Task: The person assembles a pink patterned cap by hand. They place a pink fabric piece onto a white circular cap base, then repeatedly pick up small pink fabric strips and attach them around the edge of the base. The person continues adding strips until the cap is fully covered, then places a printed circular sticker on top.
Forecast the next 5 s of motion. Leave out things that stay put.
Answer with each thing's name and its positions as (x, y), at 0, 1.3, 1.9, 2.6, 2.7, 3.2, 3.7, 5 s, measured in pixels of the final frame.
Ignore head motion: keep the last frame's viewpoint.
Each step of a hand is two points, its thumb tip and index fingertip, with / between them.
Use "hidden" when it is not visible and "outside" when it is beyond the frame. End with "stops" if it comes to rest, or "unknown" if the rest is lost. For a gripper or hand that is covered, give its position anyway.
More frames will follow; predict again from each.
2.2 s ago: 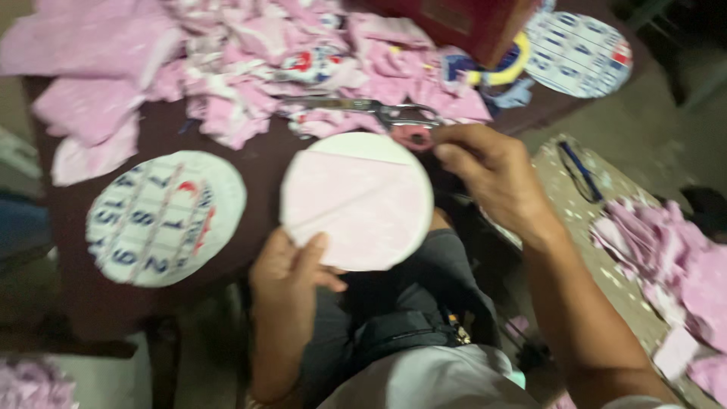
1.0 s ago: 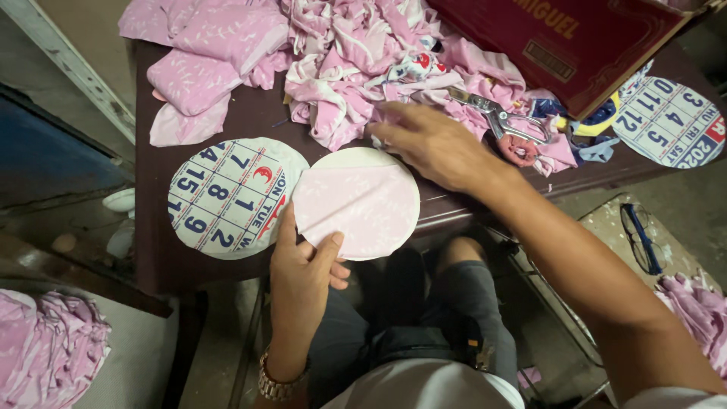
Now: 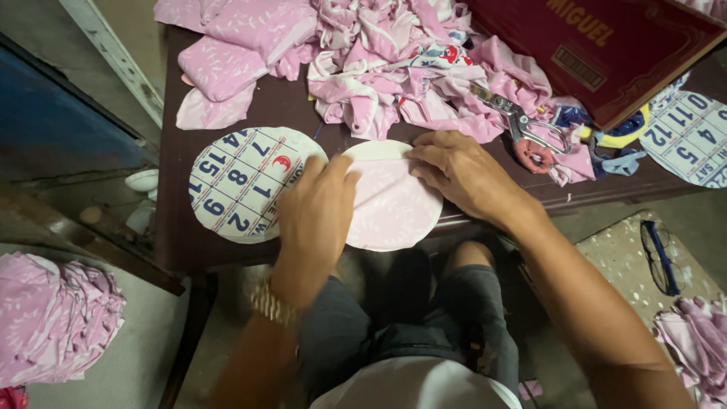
large heap of pink and white fabric scraps: (389, 62) (392, 20) (386, 10) (387, 48) stops
left hand: (357, 175)/(348, 161) (388, 79)/(379, 43) (383, 77)/(379, 32) (370, 221)/(348, 191) (374, 225)/(348, 188) (381, 228)/(359, 194) (384, 234)/(364, 197) (383, 194)/(381, 165)
right hand: (415, 174)/(410, 154) (430, 94)/(413, 67) (432, 81)/(416, 57) (396, 170)/(401, 128) (403, 169)/(406, 132) (438, 163)/(438, 150) (430, 165)/(434, 158) (420, 244)/(407, 216)

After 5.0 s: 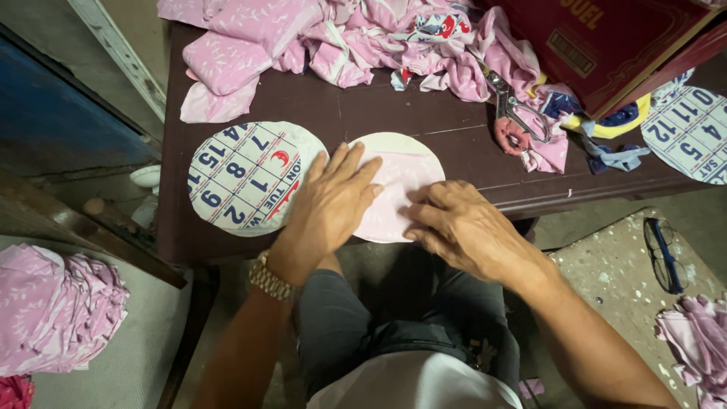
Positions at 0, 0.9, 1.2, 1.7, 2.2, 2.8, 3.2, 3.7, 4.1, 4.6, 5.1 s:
left hand: (379, 189)/(377, 159) (348, 193)/(346, 169) (339, 175)/(336, 152) (386, 215)/(374, 182) (388, 202)/(377, 170) (407, 186)/(394, 148) (575, 246)/(586, 209) (642, 351)/(664, 322) (645, 391)/(668, 365) (632, 385)/(647, 360) (595, 349)/(603, 327)
right hand: (415, 240)/(402, 211) (395, 260)/(383, 219) (398, 254)/(373, 228) (417, 219)/(404, 200) (422, 160)/(423, 148) (443, 162)/(447, 142) (585, 221)/(588, 201) (701, 360)/(711, 349) outside outside outside

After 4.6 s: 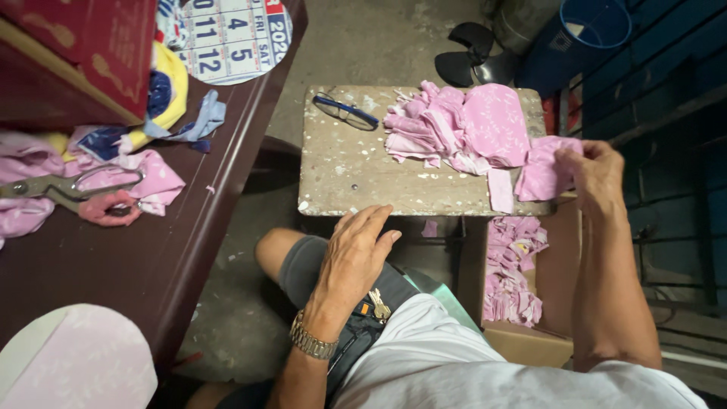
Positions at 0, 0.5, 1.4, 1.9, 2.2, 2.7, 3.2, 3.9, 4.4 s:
rounded pink patterned fabric piece: (546, 168) (398, 146) (315, 169) (323, 171) (321, 172) (327, 171) (328, 173) (301, 196) (301, 196)
small pink fabric piece with pale underside: hidden (402, 138) (324, 163) (328, 160) (325, 159) (329, 158) (347, 108) (232, 202) (120, 290)
left hand: (397, 234)/(387, 206) (360, 243)/(350, 219) (323, 185)/(320, 181) (330, 169)/(332, 179) (327, 166)/(333, 173) (322, 168)/(327, 172) (313, 167)/(305, 165) (190, 215)/(217, 217) (130, 316)/(136, 301)
right hand: (562, 152)/(569, 148) (408, 128)/(406, 116) (337, 169)/(334, 169) (337, 165)/(338, 170) (337, 162)/(336, 165) (335, 155)/(340, 162) (369, 96)/(355, 92) (239, 175)/(233, 172) (116, 252)/(119, 263)

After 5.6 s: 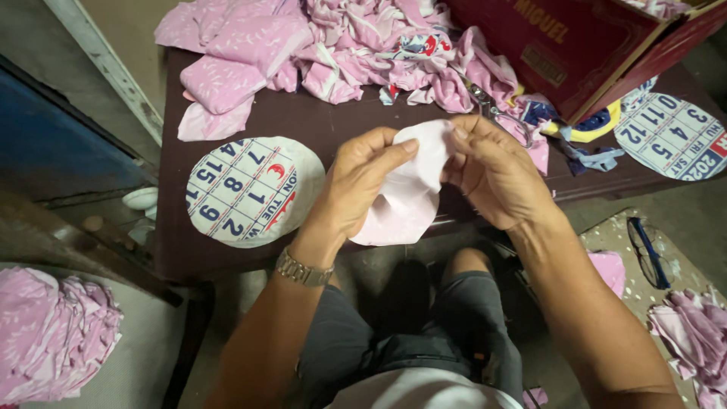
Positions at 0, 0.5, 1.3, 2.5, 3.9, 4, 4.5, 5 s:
small pink fabric piece with pale underside: (418, 159) (411, 220) (382, 161) (367, 160) stops
bunch of pink fabric strips: (693, 332) (693, 332) (693, 332) (693, 332) outside outside outside (658, 161)
left hand: (413, 149)/(420, 150) (402, 214)/(404, 204) (361, 144)/(345, 137) (620, 304)/(613, 292) (588, 320)/(581, 309) (587, 319)/(580, 307) (574, 315)/(568, 304) (531, 285)/(525, 275)
right hand: (460, 128)/(451, 124) (434, 197)/(433, 197) (404, 151)/(419, 147) (631, 304)/(645, 301) (712, 357)/outside outside outside (687, 187)/(687, 137)

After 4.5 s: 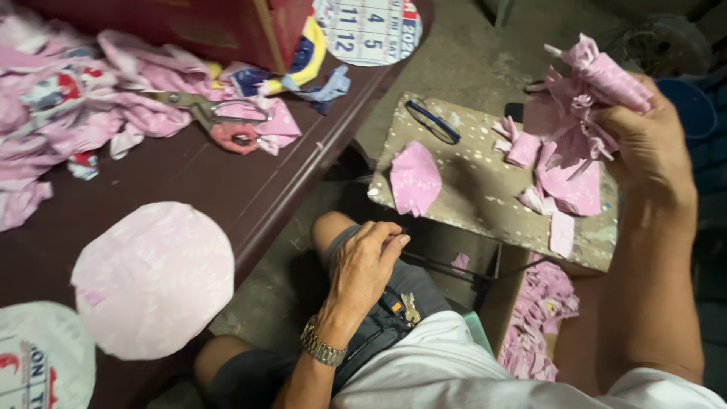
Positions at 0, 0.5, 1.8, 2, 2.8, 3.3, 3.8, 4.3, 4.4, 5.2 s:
bunch of pink fabric strips: (582, 105) (352, 75) (183, 146) (157, 161) (174, 153) stops
small pink fabric strip: hidden hidden hidden hidden (67, 262) (90, 259) (93, 265) (72, 275) (81, 275) (40, 310)
left hand: (404, 238)/(396, 231) (351, 253)/(344, 245) (311, 290)/(302, 281) (267, 291)/(265, 281) (188, 192)/(138, 154) (191, 200)/(145, 167) (169, 209)/(174, 205) (154, 208)/(175, 192) (145, 207)/(174, 193) (120, 217)/(122, 214)
right hand: (595, 114)/(607, 79) (380, 89)/(346, 44) (219, 189)/(193, 174) (182, 186)/(152, 164) (196, 175)/(180, 163) (207, 180)/(205, 176) (217, 171)/(222, 168) (207, 176)/(208, 177) (206, 183)/(210, 182) (161, 217)/(164, 214)

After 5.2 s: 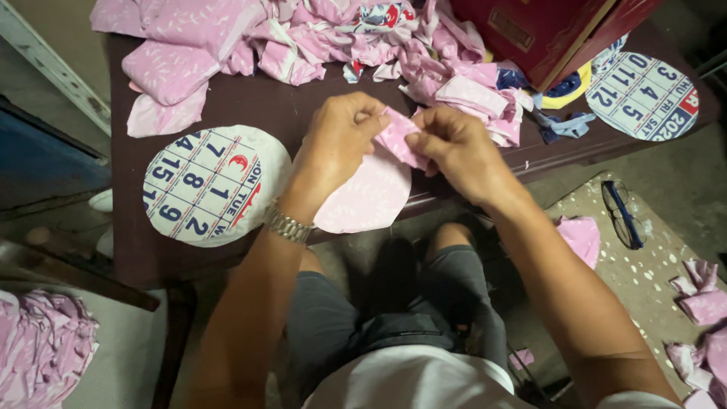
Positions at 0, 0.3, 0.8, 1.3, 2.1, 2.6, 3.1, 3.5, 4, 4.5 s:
small pink fabric strip: (400, 136) (384, 151) (390, 147) (388, 137) stops
small pink fabric strip: hidden hidden (438, 158) (431, 147) (379, 171) (348, 128) (346, 135) stops
small pink fabric strip: hidden hidden hidden hidden hidden hidden hidden (475, 100) (484, 110) (448, 158)
left hand: (387, 117)/(384, 116) (378, 128)/(369, 127) (374, 134)/(359, 127) (430, 153)/(422, 169) (357, 167)/(352, 169) (334, 125)/(323, 121) (378, 175)/(366, 172) (399, 186)/(388, 181) (420, 177)/(409, 175) (447, 151)/(445, 156)
right hand: (408, 135)/(407, 134) (393, 154)/(407, 146) (455, 150)/(458, 135) (452, 159)/(459, 151) (403, 166)/(396, 163) (360, 125)/(370, 119) (436, 155)/(441, 143) (482, 120)/(485, 109) (502, 96)/(497, 95) (458, 160)/(453, 154)

